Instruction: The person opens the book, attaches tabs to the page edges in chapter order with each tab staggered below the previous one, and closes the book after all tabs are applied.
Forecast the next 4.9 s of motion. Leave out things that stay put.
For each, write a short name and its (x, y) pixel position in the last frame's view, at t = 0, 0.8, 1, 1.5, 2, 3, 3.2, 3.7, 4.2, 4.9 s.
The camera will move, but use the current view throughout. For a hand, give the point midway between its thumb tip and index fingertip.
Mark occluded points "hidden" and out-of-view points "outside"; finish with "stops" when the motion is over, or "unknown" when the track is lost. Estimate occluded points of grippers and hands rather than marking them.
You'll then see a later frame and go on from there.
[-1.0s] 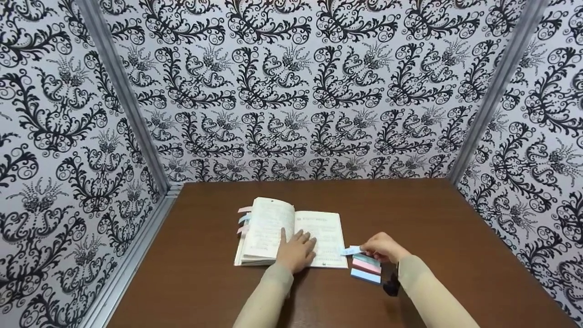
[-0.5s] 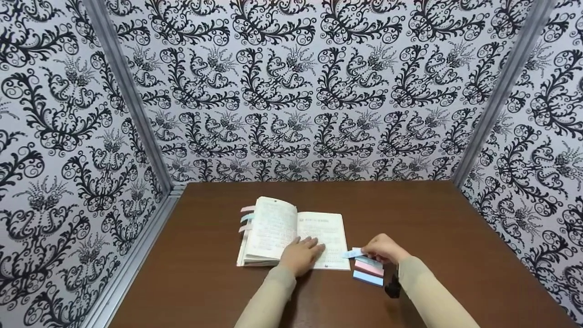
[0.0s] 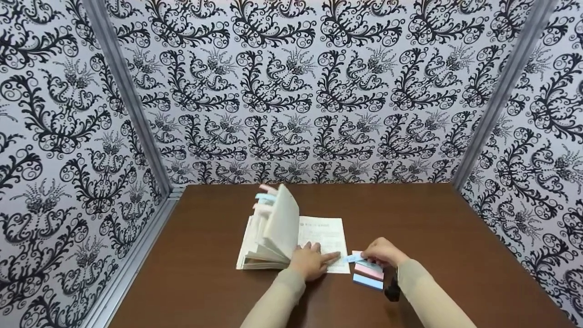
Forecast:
light blue sticky tab: (353, 259) (356, 258) (357, 258) (356, 259) (356, 260) (351, 247) stops
left hand: (336, 262) (342, 266) (343, 266) (340, 265) (340, 268) (327, 259) (314, 259) (298, 260) (292, 262) (273, 253)
right hand: (366, 261) (366, 263) (366, 263) (366, 262) (357, 248) (329, 263) (329, 266) (330, 267) (330, 268) (329, 263)

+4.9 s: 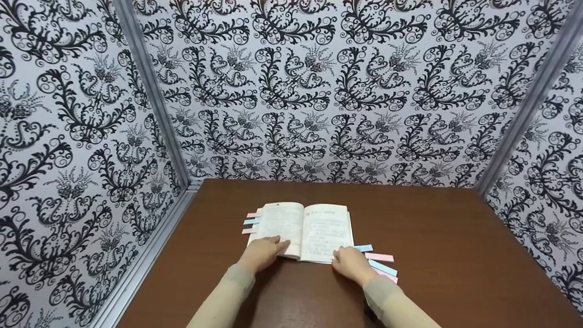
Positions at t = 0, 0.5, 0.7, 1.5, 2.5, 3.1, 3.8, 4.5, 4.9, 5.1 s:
white illustrated paperback book: (302, 232) (304, 229) (304, 229) (307, 226) (324, 223) (328, 225) (329, 229) stops
left hand: (285, 250) (270, 241) (267, 240) (285, 231) (328, 234) (346, 251) (340, 255) (329, 249) stops
right hand: (340, 264) (338, 265) (337, 265) (337, 266) (337, 260) (340, 267) (350, 258) (335, 258) stops

